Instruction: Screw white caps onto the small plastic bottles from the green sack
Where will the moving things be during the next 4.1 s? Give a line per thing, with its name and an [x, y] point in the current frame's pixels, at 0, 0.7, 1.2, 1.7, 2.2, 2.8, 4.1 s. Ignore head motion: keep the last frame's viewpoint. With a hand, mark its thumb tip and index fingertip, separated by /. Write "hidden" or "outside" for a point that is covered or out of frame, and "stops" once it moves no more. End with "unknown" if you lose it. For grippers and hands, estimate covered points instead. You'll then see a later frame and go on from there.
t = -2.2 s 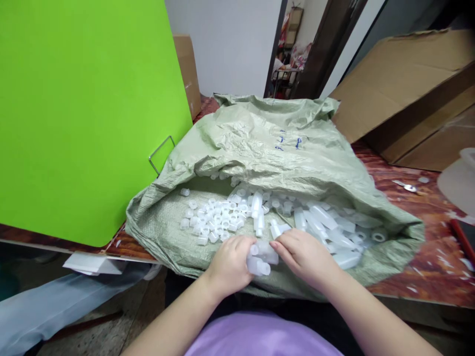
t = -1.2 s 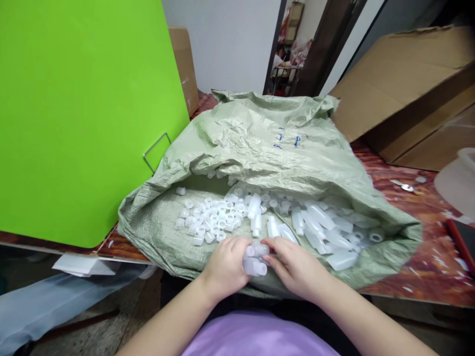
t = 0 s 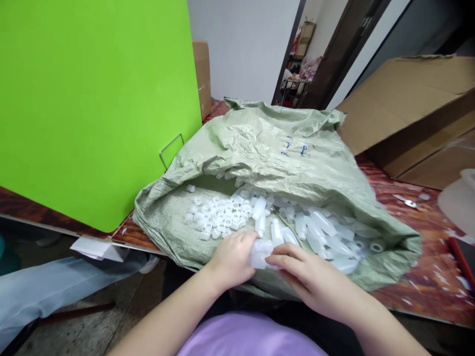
left hand: [254, 261]/[260, 241] [253, 263]/[261, 245] [254, 261]/[260, 245] [254, 262]/[261, 245] [249, 261]/[259, 238] [250, 262]/[255, 219] [255, 264]/[254, 216]
right hand: [284, 275]/[265, 267] [282, 272]/[265, 266] [273, 269]/[271, 264] [275, 271]/[269, 265] [293, 230]/[289, 230] [290, 214]/[289, 210] [270, 255]/[254, 258]

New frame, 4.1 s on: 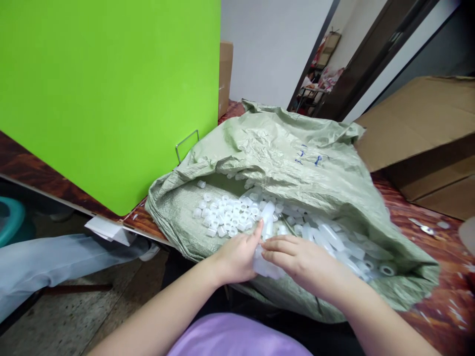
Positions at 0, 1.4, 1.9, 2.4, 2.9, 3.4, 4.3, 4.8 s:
bunch of small white plastic bottles: [266, 263] [270, 261] [271, 260] [270, 260] [271, 261] [270, 260] [232, 309] hidden
left hand: [259, 267]/[264, 219] [262, 267]/[267, 218] [261, 266]/[265, 216] [260, 266]/[265, 215] [260, 267]/[266, 215] [260, 266]/[265, 215] [225, 344]/[238, 301] unknown
right hand: [277, 259]/[260, 260] [277, 253]/[267, 246] [275, 253]/[269, 247] [273, 254]/[272, 249] [275, 251]/[265, 245] [276, 252]/[265, 246] [282, 213]/[283, 207] [287, 216]/[290, 209]

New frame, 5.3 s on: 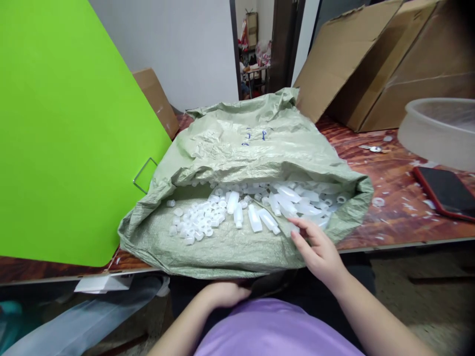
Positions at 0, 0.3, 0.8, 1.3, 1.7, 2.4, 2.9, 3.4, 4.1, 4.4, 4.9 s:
bunch of small white plastic bottles: hidden hidden hidden hidden [248, 217] [262, 212] [257, 219] [241, 217] [210, 227] [217, 231] [230, 236]
small white plastic bottle: [269, 221] [269, 221] [269, 221] [269, 221] [269, 221] [271, 224] [260, 235] [257, 241] [245, 241] [241, 242] [246, 240]
small white cap: [295, 230] [291, 232] [292, 237] [290, 238] [290, 239] hidden hidden hidden hidden hidden hidden
right hand: [293, 234]/[288, 222] [291, 239]/[286, 226] [293, 243]/[289, 230] [290, 245]/[286, 232] [290, 245]/[286, 232] [278, 234]/[274, 228] [270, 229]/[267, 225] [255, 241]/[267, 233] [246, 249]/[248, 245] [240, 248]/[238, 240] [240, 243]/[238, 238]

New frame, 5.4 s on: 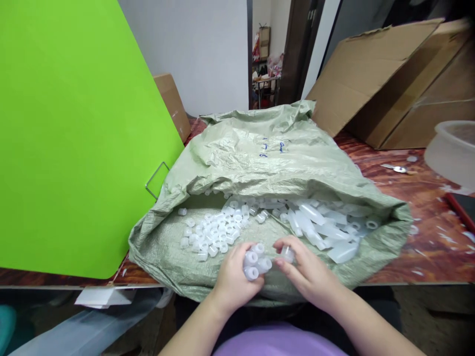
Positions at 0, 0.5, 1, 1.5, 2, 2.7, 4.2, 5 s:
bunch of small white plastic bottles: [256, 261] [260, 267] [267, 264] [268, 266] [269, 265] [269, 265] [264, 263] [263, 268]
left hand: [257, 273]/[257, 247] [257, 278]/[263, 258] [259, 276]/[266, 253] [260, 277]/[268, 253] [260, 276]/[267, 253] [260, 276]/[266, 257] [256, 274]/[260, 252] [260, 280]/[258, 251]
right hand: [275, 260]/[271, 251] [274, 253]/[272, 257] [286, 258]/[273, 242] [290, 260]/[273, 259] [286, 259]/[276, 248] [281, 257]/[277, 257] [260, 224]/[260, 218] [290, 290]/[268, 285]

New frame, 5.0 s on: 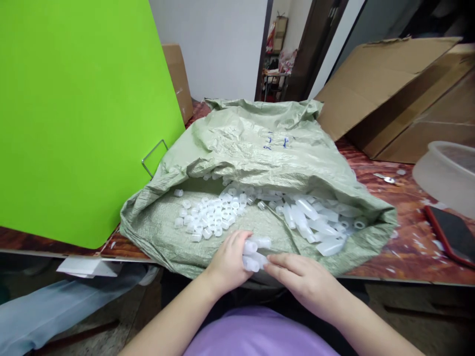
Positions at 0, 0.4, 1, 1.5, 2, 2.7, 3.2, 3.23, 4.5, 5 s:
small white cap: [262, 205] [262, 205] [262, 205] [262, 205] [262, 205] [262, 205] [251, 236] [250, 240] hidden hidden
right hand: [281, 274]/[261, 268] [278, 272]/[266, 265] [278, 262]/[276, 258] [278, 259]/[276, 261] [277, 260]/[273, 253] [274, 209]/[271, 210] [256, 238]/[246, 228] [257, 244]/[247, 233] [267, 254]/[260, 248] [263, 255]/[257, 247]

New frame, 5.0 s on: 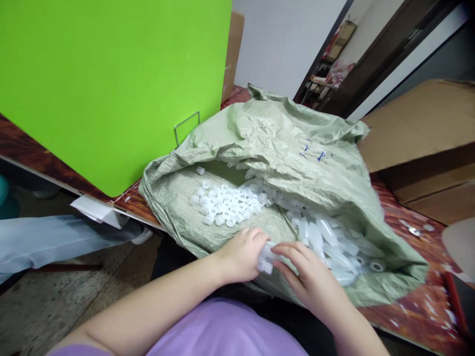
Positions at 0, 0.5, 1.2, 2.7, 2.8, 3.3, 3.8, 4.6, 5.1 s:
left hand: [261, 264]/[270, 243] [260, 262]/[270, 242] [261, 262]/[270, 243] [262, 258]/[266, 229] [262, 259]/[266, 228] [259, 262]/[268, 232] [262, 263]/[268, 237] stops
right hand: [276, 260]/[270, 250] [278, 257]/[273, 250] [279, 260]/[272, 246] [280, 274]/[274, 261] [279, 273]/[272, 259] [279, 273]/[270, 261] [275, 272]/[271, 263] [276, 279]/[272, 265] [270, 277]/[274, 259]

